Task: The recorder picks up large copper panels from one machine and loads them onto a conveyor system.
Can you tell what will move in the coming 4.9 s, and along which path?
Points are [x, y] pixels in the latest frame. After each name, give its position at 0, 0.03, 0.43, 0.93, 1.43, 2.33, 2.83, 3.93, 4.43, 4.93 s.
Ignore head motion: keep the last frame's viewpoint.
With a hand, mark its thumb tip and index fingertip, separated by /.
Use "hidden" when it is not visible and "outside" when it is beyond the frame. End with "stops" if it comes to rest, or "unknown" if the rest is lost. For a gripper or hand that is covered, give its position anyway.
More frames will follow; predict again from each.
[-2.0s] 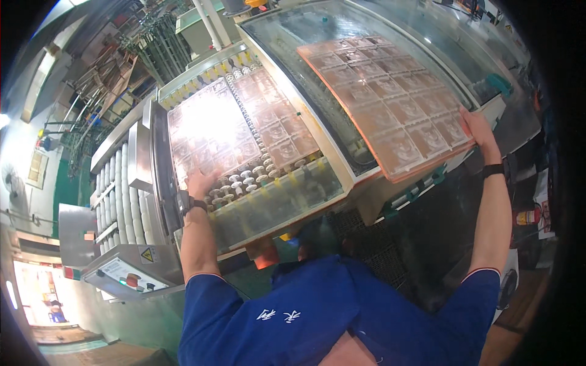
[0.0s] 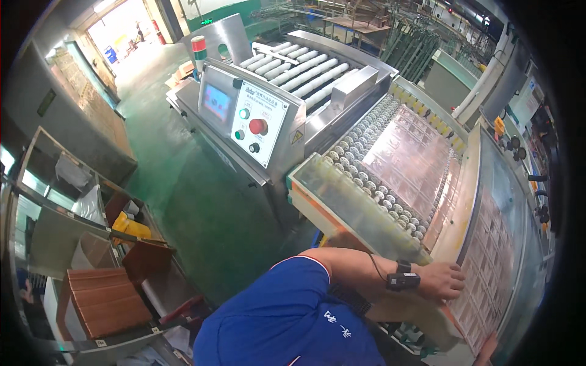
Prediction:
large patterned copper panel: [485, 265] [485, 265] [485, 265] [485, 265] [483, 265] [484, 279] [487, 284] [485, 277] [481, 279] [485, 265]
left hand: [445, 300]/[452, 292] [445, 300]/[452, 293] [447, 299]/[453, 294] [446, 297]/[453, 293] [442, 296]/[455, 292] [441, 291]/[453, 290] [449, 292]/[455, 291] [442, 263]/[452, 262] [442, 253]/[444, 252] [456, 253]/[460, 254]
right hand: [495, 329]/[486, 340] [495, 329]/[486, 340] [493, 334]/[485, 343] [494, 333]/[490, 336] [487, 338]/[486, 340] [485, 334]/[485, 337] [492, 329]/[480, 340] [487, 327]/[481, 333] [491, 329]/[482, 337] [488, 335]/[483, 340]

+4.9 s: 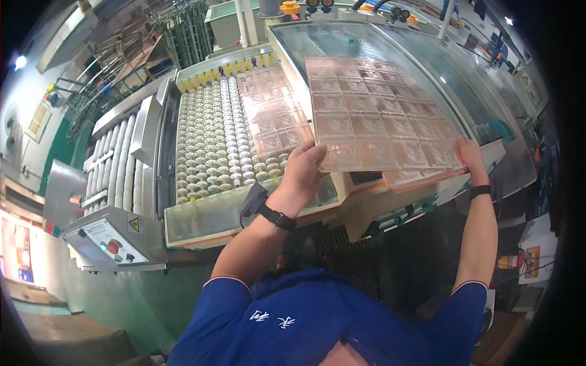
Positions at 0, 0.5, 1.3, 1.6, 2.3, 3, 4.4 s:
large patterned copper panel: [377, 112] [312, 111] [221, 132] [231, 128] [277, 121] stops
large patterned copper panel: [417, 176] [417, 176] [417, 176] [417, 176] [417, 176] [399, 132] [382, 121]
left hand: [327, 145]/[334, 141] [235, 142]/[239, 135] [174, 175]/[177, 173] [220, 170]/[207, 155] [253, 163]/[241, 143] [315, 150]/[317, 148] [325, 157]/[327, 162]
right hand: [460, 139]/[462, 146] [462, 146]/[461, 146] [463, 134]/[465, 156] [462, 135]/[465, 159] [457, 140]/[462, 146] [453, 136]/[457, 151] [457, 135]/[462, 148]

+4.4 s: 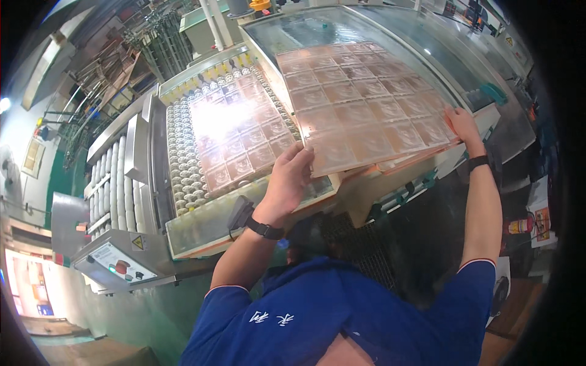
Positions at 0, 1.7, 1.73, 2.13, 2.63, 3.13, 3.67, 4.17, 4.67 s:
large patterned copper panel: [364, 102] [370, 103] [365, 100] [363, 100] [362, 100] [361, 98] [328, 96] [206, 120] [200, 139]
left hand: [310, 148]/[314, 153] [315, 152]/[319, 147] [313, 152]/[318, 147] [316, 149]/[322, 145] [308, 150]/[315, 141] [283, 147]/[284, 142] [257, 144]/[261, 131] [162, 174]/[163, 164] [171, 184]/[170, 183]

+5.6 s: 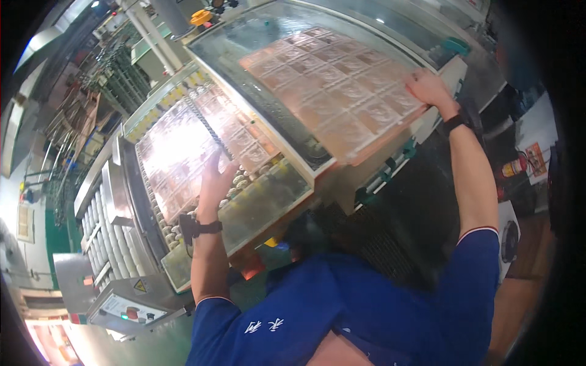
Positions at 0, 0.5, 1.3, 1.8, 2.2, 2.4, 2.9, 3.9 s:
large patterned copper panel: [179, 160] [179, 160] [179, 160] [179, 160] [179, 160] [179, 160] [179, 160] [201, 134]
large patterned copper panel: [334, 87] [331, 95] [320, 97] [314, 100] stops
left hand: [235, 162]/[218, 151] [282, 162]/[284, 150] [266, 165]/[269, 156] [281, 176]/[269, 159] [273, 167]/[276, 156] [275, 167]/[280, 156] [269, 162]/[277, 155] [211, 174]/[184, 168]
right hand: [407, 86]/[413, 79] [403, 74]/[412, 81] [406, 74]/[414, 83] stops

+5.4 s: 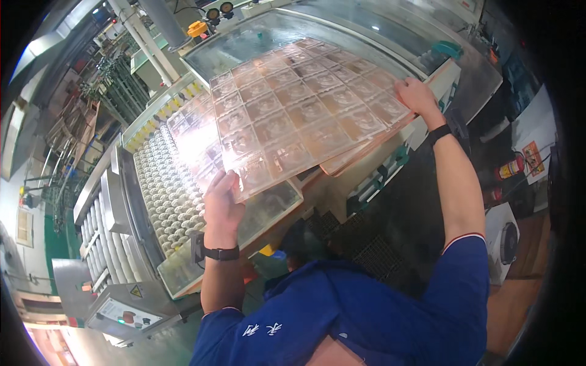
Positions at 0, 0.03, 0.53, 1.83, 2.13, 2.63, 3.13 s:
large patterned copper panel: [293, 112] [293, 112] [282, 115] [176, 186] [177, 185] [184, 176] [184, 173]
large patterned copper panel: [362, 148] [362, 148] [362, 148] [362, 148] [362, 148] [362, 148] [303, 110]
left hand: [233, 176]/[232, 170] [233, 176]/[232, 170] [234, 165]/[236, 159] [158, 233]/[159, 238] [158, 224]/[150, 226] [188, 215]/[172, 210] [246, 162]/[253, 157]
right hand: [398, 80]/[406, 86] [398, 80]/[406, 86] [400, 82]/[407, 87] [400, 81]/[407, 86] [399, 80]/[406, 86] [402, 80]/[407, 79] [368, 96]/[377, 95]

